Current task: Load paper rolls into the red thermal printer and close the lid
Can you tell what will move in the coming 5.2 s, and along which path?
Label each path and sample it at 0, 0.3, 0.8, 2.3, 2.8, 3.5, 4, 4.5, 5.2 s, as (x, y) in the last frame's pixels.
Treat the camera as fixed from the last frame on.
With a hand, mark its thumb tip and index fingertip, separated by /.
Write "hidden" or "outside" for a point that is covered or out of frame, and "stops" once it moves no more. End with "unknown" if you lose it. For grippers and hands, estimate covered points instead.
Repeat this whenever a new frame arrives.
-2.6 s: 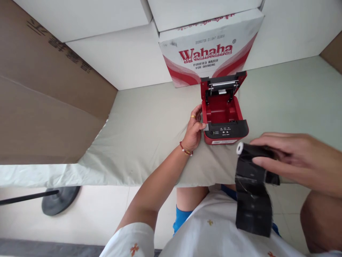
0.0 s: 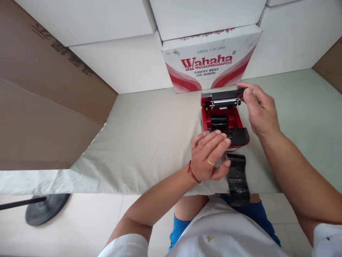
red and black thermal printer lid: hidden (222, 99) (222, 113) (222, 93) stops
black paper roll with longer tail: (237, 166) (237, 166) (237, 166) (237, 166) (237, 166) (237, 166) (251, 158) (220, 120) (219, 123)
black paper roll with shorter tail: (219, 124) (221, 123) hidden (221, 123) (216, 119) (266, 156) (264, 158) stops
left hand: (228, 160)/(232, 140) (226, 152)/(237, 138) (222, 149)/(231, 140) (208, 134)/(198, 108) (208, 135)/(199, 109) (208, 134)/(202, 110) (208, 134)/(202, 110) (208, 135)/(202, 111) (216, 148)/(224, 143)

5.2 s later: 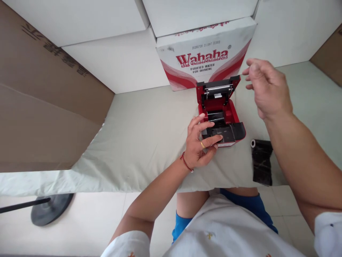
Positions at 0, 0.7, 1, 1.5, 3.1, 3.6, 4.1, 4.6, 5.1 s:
red and black thermal printer lid: (217, 89) (218, 109) (218, 111) (219, 88) stops
black paper roll with longer tail: (216, 119) hidden hidden hidden (240, 163) (231, 160) stops
black paper roll with shorter tail: (262, 152) (262, 152) (262, 152) (262, 152) (262, 152) (259, 150) (238, 121) (215, 114) (215, 120)
left hand: (213, 144)/(221, 139) (212, 145)/(215, 128) (197, 128)/(202, 115) (202, 126)/(193, 108) (203, 128)/(200, 107) (203, 128)/(200, 109) (201, 128)/(195, 111) (220, 146)/(231, 135) (223, 151)/(240, 137)
right hand: (248, 69)/(240, 65) (244, 123)/(231, 122) (246, 120)/(230, 123) (246, 141)/(227, 141) (236, 161)/(228, 156) (259, 146)/(253, 141) (232, 123)/(229, 114) (216, 114)/(212, 108) (251, 64)/(244, 57)

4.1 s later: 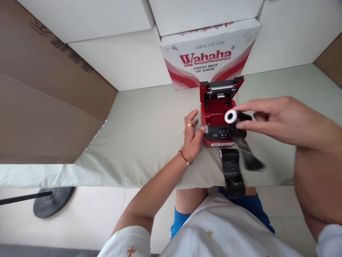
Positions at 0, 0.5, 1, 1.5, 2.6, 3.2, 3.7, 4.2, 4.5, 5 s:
red and black thermal printer lid: (221, 89) (221, 89) (221, 89) (221, 110) (221, 89) stops
black paper roll with longer tail: (230, 161) (230, 161) (230, 161) (230, 161) (230, 161) (230, 161) (230, 161) (230, 161) (230, 161) (244, 132)
black paper roll with shorter tail: (238, 121) (216, 115) (216, 119) hidden hidden (220, 118) (215, 117) (239, 137) (261, 155) (261, 155)
left hand: (202, 128)/(197, 111) (220, 145)/(231, 135) (223, 150)/(239, 136) (223, 150)/(240, 137) (203, 129)/(198, 111) (206, 127)/(199, 107) stops
right hand: (232, 123)/(230, 114) (218, 114)/(213, 109) (253, 66)/(246, 59) (241, 125)/(229, 121) (231, 147)/(223, 141) (230, 131)/(227, 139) (219, 117)/(217, 117) unknown

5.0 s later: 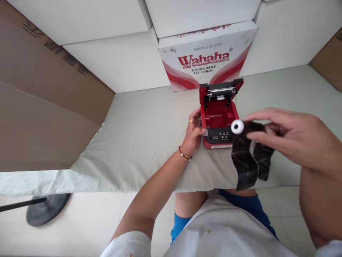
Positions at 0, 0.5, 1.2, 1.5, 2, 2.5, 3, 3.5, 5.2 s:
red and black thermal printer lid: (220, 91) (220, 91) (219, 92) (220, 108) (222, 109) (223, 110) (221, 91) stops
black paper roll with longer tail: (246, 134) (219, 117) (219, 121) hidden hidden hidden hidden (217, 121) (233, 166)
black paper roll with shorter tail: (263, 155) (263, 155) (263, 155) (263, 155) (263, 155) (263, 155) (263, 155) (263, 155) (260, 135)
left hand: (206, 129)/(201, 110) (206, 128)/(201, 110) (224, 156)/(227, 144) (223, 155)/(226, 143) (199, 131)/(204, 116) (205, 131)/(200, 116) (207, 131)/(194, 105) (206, 132)/(197, 107) (206, 130)/(201, 109)
right hand: (246, 134)/(239, 125) (219, 114)/(215, 108) (242, 82)/(234, 75) (247, 115)/(234, 116) (246, 122)/(233, 124) (244, 133)/(232, 126) (239, 148)/(227, 140) (221, 117)/(221, 119) (248, 133)/(243, 123)

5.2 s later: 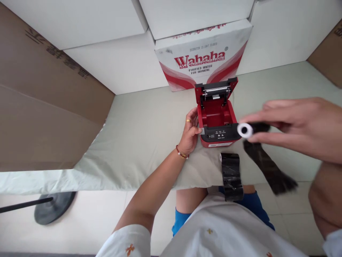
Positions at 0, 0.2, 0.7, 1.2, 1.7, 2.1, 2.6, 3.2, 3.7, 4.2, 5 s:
red and black thermal printer lid: (216, 91) (216, 91) (216, 91) (216, 91) (218, 109) (217, 109) (216, 89) stops
black paper roll with longer tail: (230, 164) (230, 164) (230, 164) (230, 164) (230, 164) (230, 164) (230, 164) (230, 164) (230, 164) (230, 164) (226, 118)
black paper roll with shorter tail: (254, 132) (221, 119) (211, 118) (215, 119) hidden hidden hidden (214, 117) (214, 117) (263, 141) (251, 144)
left hand: (202, 129)/(198, 108) (202, 129)/(198, 109) (200, 129)/(197, 111) (211, 144)/(220, 137) (211, 143)/(220, 138) (208, 141)/(205, 122) (199, 127)/(187, 106) (202, 129)/(195, 110) stops
right hand: (242, 130)/(238, 120) (218, 117)/(210, 112) (211, 115)/(207, 113) (238, 71)/(232, 68) (236, 124)/(227, 123) (233, 125)/(224, 125) (237, 145)/(222, 139) (222, 114)/(221, 123) (208, 119)/(216, 115) (263, 142)/(264, 133) (226, 119)/(223, 112)

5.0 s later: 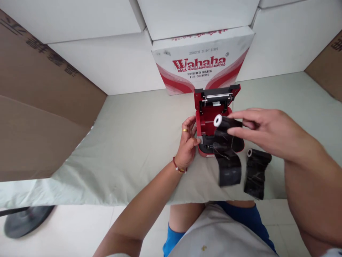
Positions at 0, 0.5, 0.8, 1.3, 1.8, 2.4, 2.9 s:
red and black thermal printer lid: (216, 97) (216, 97) (216, 97) (215, 117) (215, 118) (217, 115) (217, 115)
black paper roll with longer tail: (227, 129) (213, 124) (214, 127) hidden hidden hidden (214, 126)
left hand: (202, 141)/(195, 118) (213, 161)/(218, 145) (212, 157)/(221, 151) (212, 157)/(219, 147) (197, 139)/(200, 127) (200, 137)/(183, 111) (198, 137)/(194, 115)
right hand: (228, 131)/(224, 122) (218, 120)/(212, 116) (245, 86)/(237, 89) (242, 127)/(230, 129) (241, 126)/(227, 131) (234, 155)/(221, 152) (219, 123)/(216, 125)

